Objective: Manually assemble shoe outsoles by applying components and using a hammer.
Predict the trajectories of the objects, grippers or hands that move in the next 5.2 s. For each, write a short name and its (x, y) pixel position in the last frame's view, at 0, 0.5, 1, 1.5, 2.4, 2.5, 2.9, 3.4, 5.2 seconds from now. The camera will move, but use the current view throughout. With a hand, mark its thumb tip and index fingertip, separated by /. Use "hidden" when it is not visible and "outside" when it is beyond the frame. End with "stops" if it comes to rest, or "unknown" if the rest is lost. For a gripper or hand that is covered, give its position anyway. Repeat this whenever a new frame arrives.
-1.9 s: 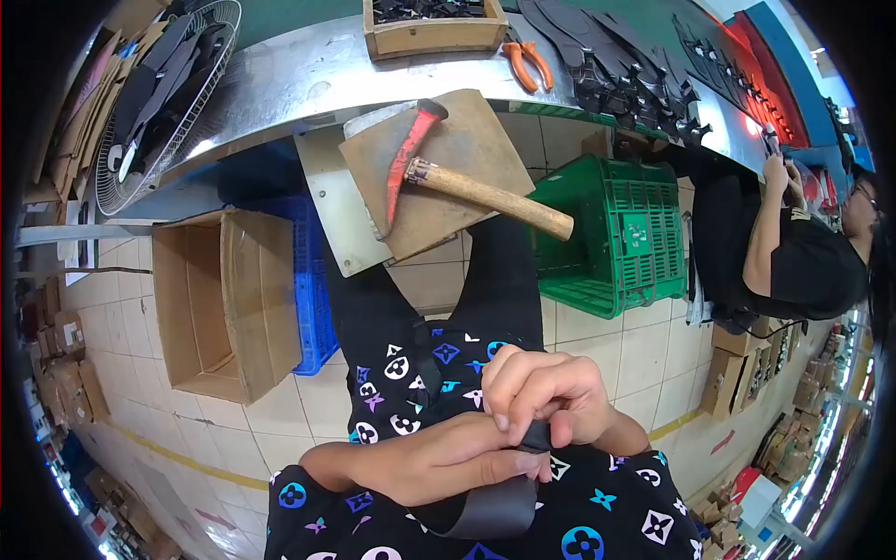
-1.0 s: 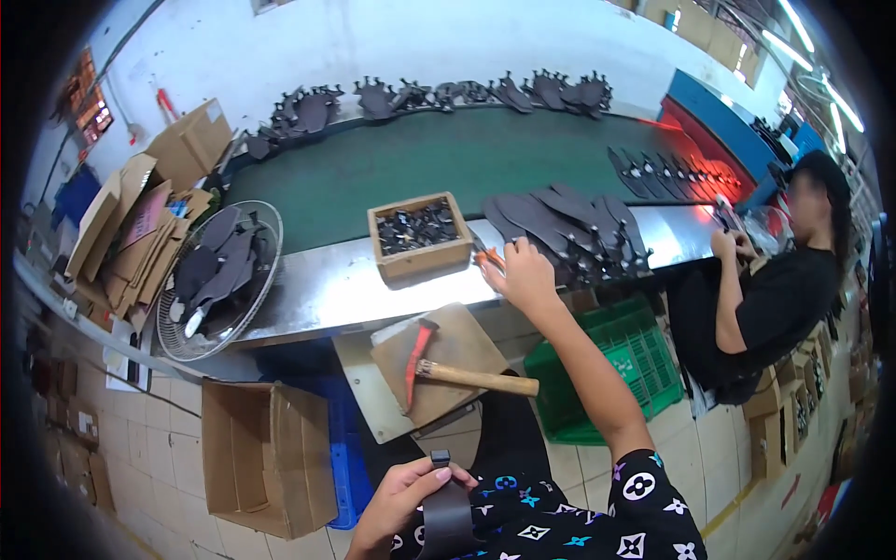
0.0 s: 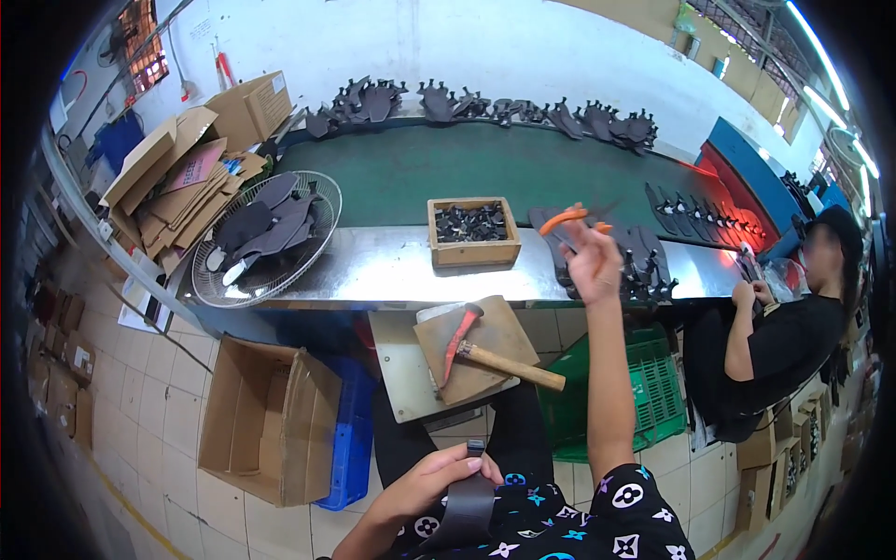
orange-handled pliers: (574, 220) (599, 398) (538, 497) (537, 511) (533, 507) (533, 509) (534, 515) (527, 510) (584, 459)
dark heeled shoe outsole: (468, 507) (454, 513) outside outside outside outside outside outside outside
small black heel tip: (476, 445) (494, 461) (494, 516) (498, 536) (498, 533) (497, 533) (498, 537) (498, 537) (554, 465)
left hand: (477, 459)/(491, 476) (492, 474)/(491, 496) (490, 521)/(482, 542) (492, 537)/(482, 556) (492, 541)/outside (494, 537)/(485, 557) (493, 546)/outside (485, 542)/(464, 558) (428, 527)/(427, 544)
right hand: (599, 234)/(582, 218) (621, 423)/(597, 421) (583, 518)/(582, 507) (584, 517)/(556, 501) (577, 517)/(540, 500) (571, 521)/(544, 502) (554, 541)/(558, 517) (556, 521)/(545, 504) (588, 482)/(592, 460)

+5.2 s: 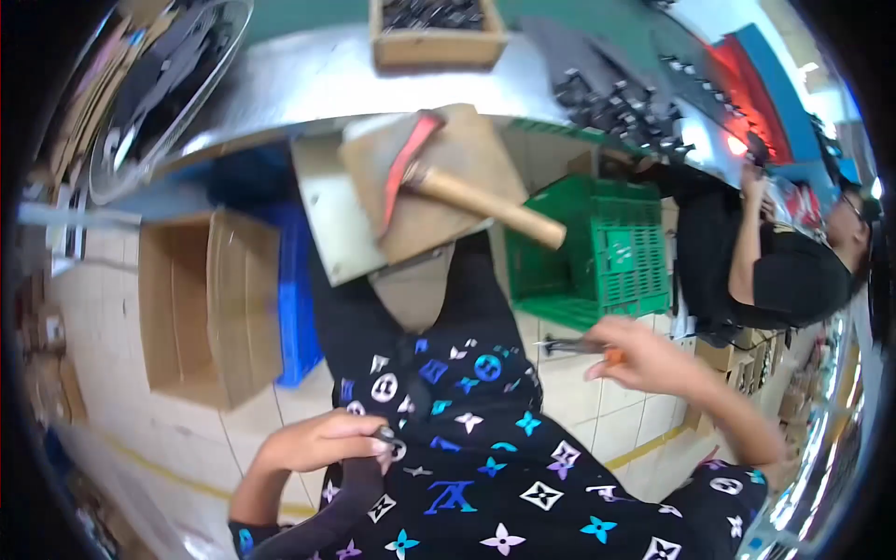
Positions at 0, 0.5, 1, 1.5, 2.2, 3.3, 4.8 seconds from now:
red-headed hammer with wooden handle: (455, 192) (455, 192) (455, 192) (571, 229) (603, 268) (751, 230) (534, 108)
orange-handled pliers: (588, 347) (562, 302) (537, 52) (542, 64) stops
dark heeled shoe outsole: (350, 504) (325, 460) (368, 408) (482, 177) (496, 174) (496, 174) (459, 228)
small black heel tip: hidden hidden hidden hidden hidden (596, 223) (449, 129)
left hand: (384, 445)/(385, 461) (359, 395)/(364, 408) (389, 246)/(415, 227) (407, 121)/(420, 106) (457, 9)/(454, 5) (551, 212)/(514, 214) (450, 144)/(452, 121)
right hand: (589, 379)/(595, 347) (561, 288)/(553, 293) (526, 74)/(544, 65) (565, 281)/(577, 285) (572, 262)/(571, 283) (621, 261)/(598, 204) (531, 170)/(539, 117)

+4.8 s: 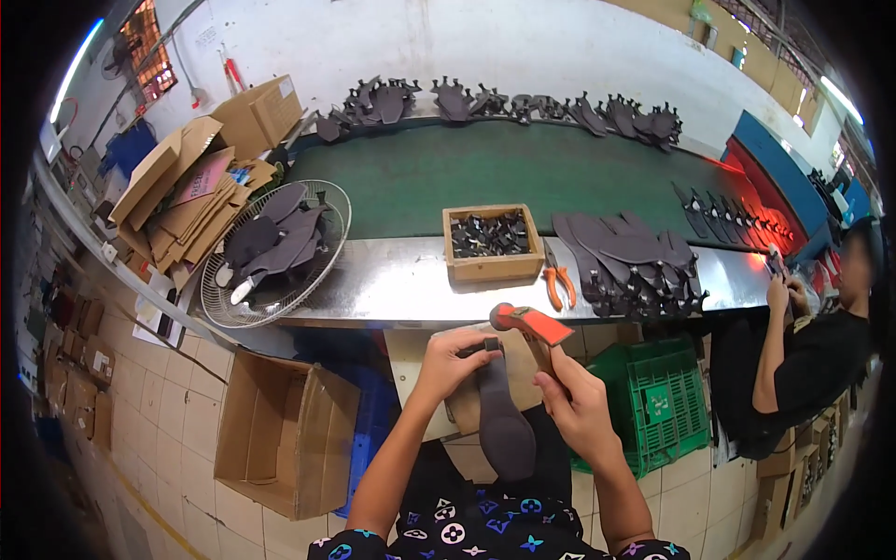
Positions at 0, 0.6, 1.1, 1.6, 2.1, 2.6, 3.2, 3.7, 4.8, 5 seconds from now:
red-headed hammer with wooden handle: (538, 343) (542, 380) (538, 367) (507, 373) (518, 378) (518, 378) (518, 378) (518, 378) (567, 401) (620, 451)
dark heeled shoe outsole: (501, 413) (502, 414) (503, 420) (508, 546) outside outside (529, 548) (665, 408) stops
small black heel tip: (491, 344) (488, 346) (495, 350) (526, 484) (541, 514) (543, 529) (539, 499) hidden hidden hidden
left hand: (493, 355)/(494, 338) (490, 373)/(451, 312) (490, 375)/(489, 344) (517, 511)/(528, 510) (523, 535)/(539, 548) (524, 549)/(537, 556) (536, 514)/(547, 504) (583, 434)/(581, 373) (484, 366)/(460, 318) (480, 313)/(461, 281)
right hand: (541, 377)/(544, 343) (552, 417)/(558, 375) (543, 398)/(545, 353) (524, 392)/(504, 372) (566, 497)/(514, 509) (575, 510)/(522, 528) (584, 517)/(527, 474) (686, 385)/(692, 383) (569, 423)/(589, 415) (593, 460)/(597, 455)

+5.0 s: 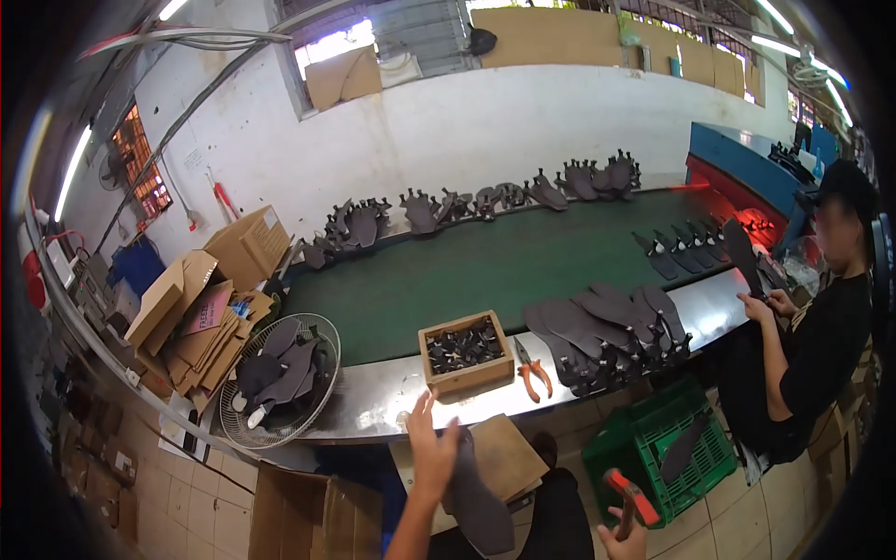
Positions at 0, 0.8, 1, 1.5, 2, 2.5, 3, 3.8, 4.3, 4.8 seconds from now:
red-headed hammer with wooden handle: (627, 510) (595, 456) (602, 452) (571, 450) (511, 405) (472, 417) (484, 424) (556, 466) (497, 464) (489, 492)
dark heeled shoe outsole: (475, 497) (475, 497) (475, 497) (475, 497) (480, 494) (498, 507) (497, 504) (500, 505) (506, 551) outside
small black heel tip: hidden hidden hidden (488, 496) (480, 450) (470, 444) (472, 444) (475, 446) (489, 507) outside
left hand: (460, 417)/(438, 391) (459, 338)/(452, 334) (457, 339)/(455, 337) (464, 514)/(476, 506) (471, 444)/(455, 427) (475, 451)/(465, 438) (471, 452)/(469, 438) (480, 469)/(448, 423) (492, 523)/(489, 515) outside
right hand: (602, 523)/(608, 517) (570, 471)/(567, 469) (569, 471)/(570, 454) (500, 505)/(495, 487) (488, 461)/(489, 450) (480, 445)/(476, 435) (490, 459)/(491, 434) (522, 505)/(522, 471) (523, 486)/(514, 457) outside

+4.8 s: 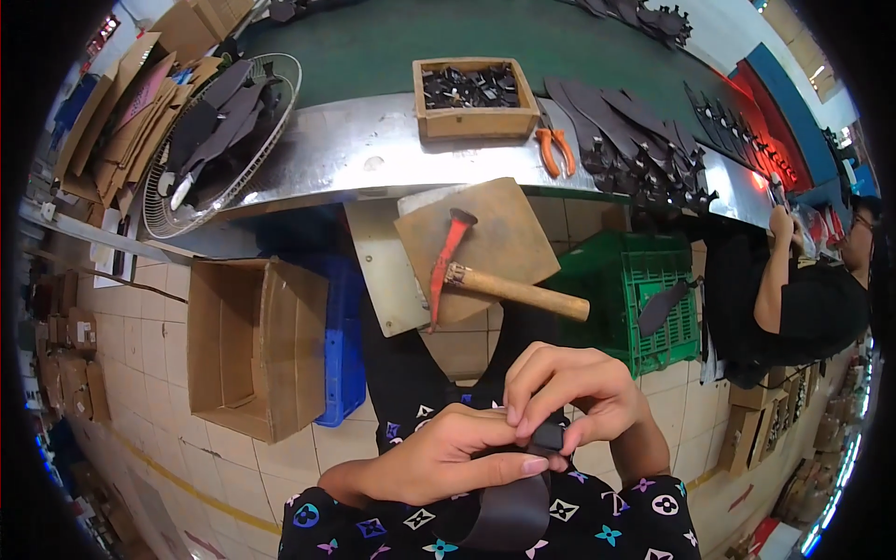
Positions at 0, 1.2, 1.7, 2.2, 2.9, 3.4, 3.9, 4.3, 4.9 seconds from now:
red-headed hammer with wooden handle: (487, 284) (487, 284) (487, 284) (487, 284) (622, 362) (638, 308) (658, 225) (680, 251) (592, 190)
dark heeled shoe outsole: (508, 507) (617, 99) (661, 133) hidden hidden hidden hidden hidden hidden
dark heeled shoe outsole: hidden hidden (222, 68) (746, 135) (492, 258) (496, 259) (496, 259) (496, 259) (469, 262)
small black heel tip: hidden hidden hidden hidden hidden hidden hidden (554, 298) (527, 206)
left hand: (530, 466)/(551, 453) (379, 177)/(290, 98) (195, 107)/(187, 82) (504, 167)/(473, 45) (461, 214)/(425, 171) (434, 102)/(433, 102) (534, 195)/(534, 190) (534, 303)/(544, 305) (477, 213)/(455, 178)
right hand: (553, 455)/(517, 424) (655, 89)/(641, 96) (652, 166)/(670, 159) (640, 133)/(621, 111) (592, 388)/(595, 380) (610, 321)/(599, 317) (612, 247)/(611, 217) (571, 305)/(569, 261) (534, 228)/(532, 197)

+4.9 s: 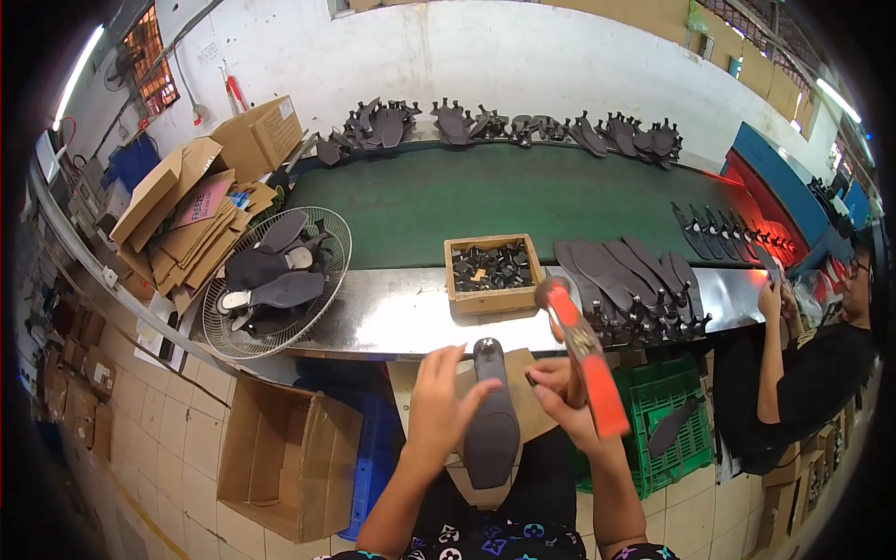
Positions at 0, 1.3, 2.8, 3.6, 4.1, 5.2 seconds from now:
red-headed hammer with wooden handle: (581, 361) (492, 362) (517, 389) (516, 409) stops
dark heeled shoe outsole: (490, 417) (501, 450) (526, 532) outside outside (643, 262)
small black heel tip: (532, 378) hidden (526, 471) (536, 539) (545, 547) hidden
left hand: (496, 382)/(479, 355) (493, 382)/(487, 368) (526, 490)/(524, 483) outside outside (273, 294)/(249, 283)
right hand: (537, 394)/(536, 371) (512, 387)/(508, 361) (547, 411)/(537, 382) (555, 555)/(513, 545) outside/(526, 559) (661, 272)/(665, 272)

